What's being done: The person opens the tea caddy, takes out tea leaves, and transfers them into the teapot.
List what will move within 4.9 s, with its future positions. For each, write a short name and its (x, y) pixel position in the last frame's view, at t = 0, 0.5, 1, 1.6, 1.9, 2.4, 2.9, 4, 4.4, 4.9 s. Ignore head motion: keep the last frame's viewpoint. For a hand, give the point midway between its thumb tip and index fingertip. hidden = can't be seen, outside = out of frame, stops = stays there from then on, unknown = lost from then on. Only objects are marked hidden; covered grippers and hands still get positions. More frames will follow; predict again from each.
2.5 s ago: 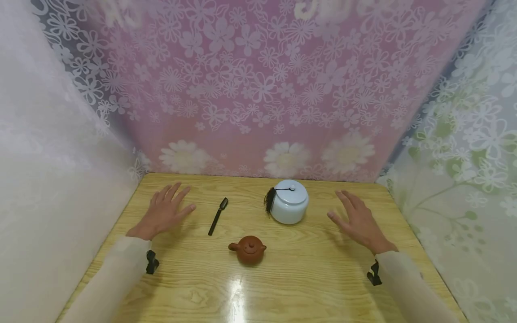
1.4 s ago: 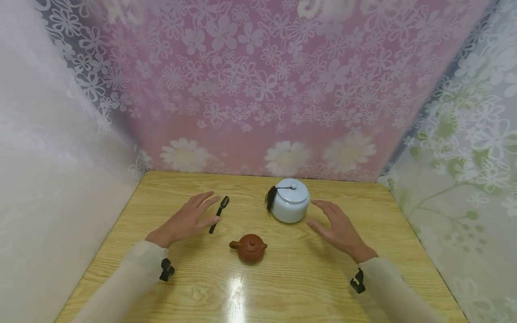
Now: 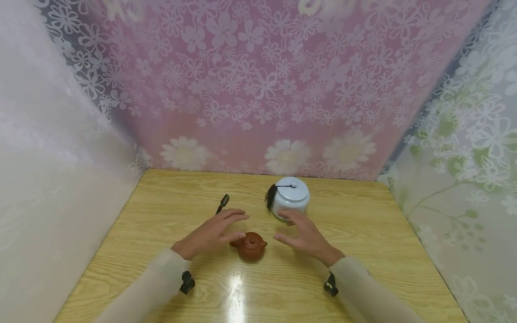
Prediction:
small brown clay teapot lid: (252, 241) (252, 241) (252, 241) (253, 241) (253, 241) (249, 237) (231, 229) (226, 232) stops
left hand: (252, 225) (259, 234) (262, 241) (261, 241) (260, 241) (256, 235) (239, 228) (236, 224) (246, 211) (260, 197)
right hand: (281, 224) (270, 229) (263, 237) (260, 243) (260, 242) (260, 242) (261, 242) (269, 230) (284, 209) (298, 185)

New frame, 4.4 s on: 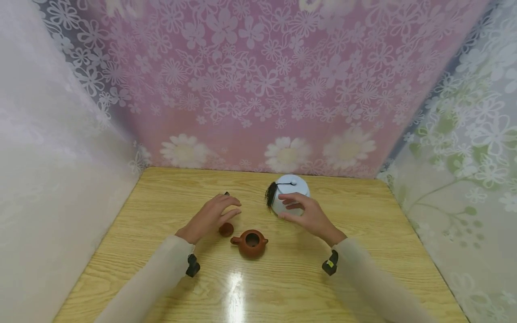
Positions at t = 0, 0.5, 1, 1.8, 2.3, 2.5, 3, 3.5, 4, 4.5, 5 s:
white caddy lid with dark tassel: (292, 186) (292, 186) (292, 186) (294, 191) (295, 194) stops
white ceramic tea caddy: (288, 200) (288, 200) (289, 201) (291, 205) (290, 209) stops
left hand: (247, 209) (261, 195) (272, 186) (293, 182) (301, 187) (302, 190) (306, 191) (306, 191) (307, 192) (308, 192) (304, 191)
right hand: (284, 206) (298, 182) (298, 183) (300, 191) (301, 195) stops

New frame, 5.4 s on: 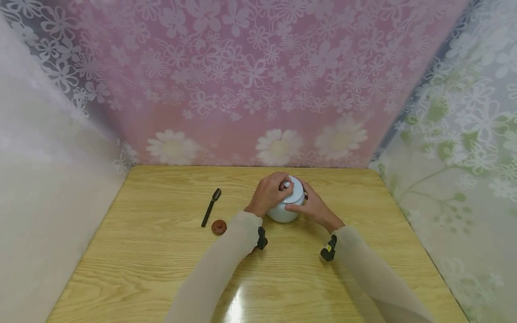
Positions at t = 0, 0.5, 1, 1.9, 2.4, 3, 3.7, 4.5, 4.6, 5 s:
white caddy lid with dark tassel: (290, 190) (290, 190) (290, 190) (289, 190) (289, 189) (292, 188) (294, 220) (303, 247) (303, 249) (304, 254)
left hand: (296, 185) (297, 184) (298, 182) (299, 182) (298, 185) (301, 186) (303, 218) (311, 245) (312, 247) (315, 251)

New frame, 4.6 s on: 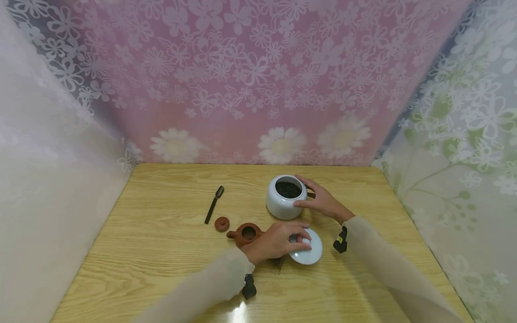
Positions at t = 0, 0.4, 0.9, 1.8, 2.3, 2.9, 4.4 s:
left hand: (314, 244) (317, 248) (315, 248) (293, 221) (245, 197) (219, 208) (205, 205)

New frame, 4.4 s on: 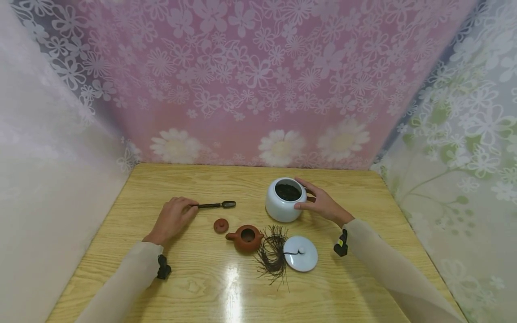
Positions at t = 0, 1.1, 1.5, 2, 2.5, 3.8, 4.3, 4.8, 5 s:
dark wooden tea scoop: (215, 205) (218, 190) (232, 176) (258, 175) (275, 181) (275, 188) (272, 186) (268, 184) (267, 183)
left hand: (204, 206) (212, 189) (226, 175) (251, 172) (270, 176) (282, 190) (269, 182) (260, 181) (259, 180)

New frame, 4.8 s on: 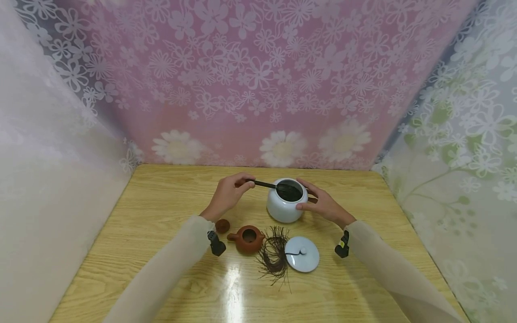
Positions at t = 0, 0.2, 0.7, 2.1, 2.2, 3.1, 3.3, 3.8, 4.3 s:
dark wooden tea scoop: (269, 185) (268, 184) (260, 182) (226, 207) (227, 209) (230, 225) (231, 225) (233, 225) (229, 216)
left hand: (261, 182) (260, 181) (251, 179) (216, 201) (216, 203) (221, 218) (222, 219) (227, 224) (221, 213)

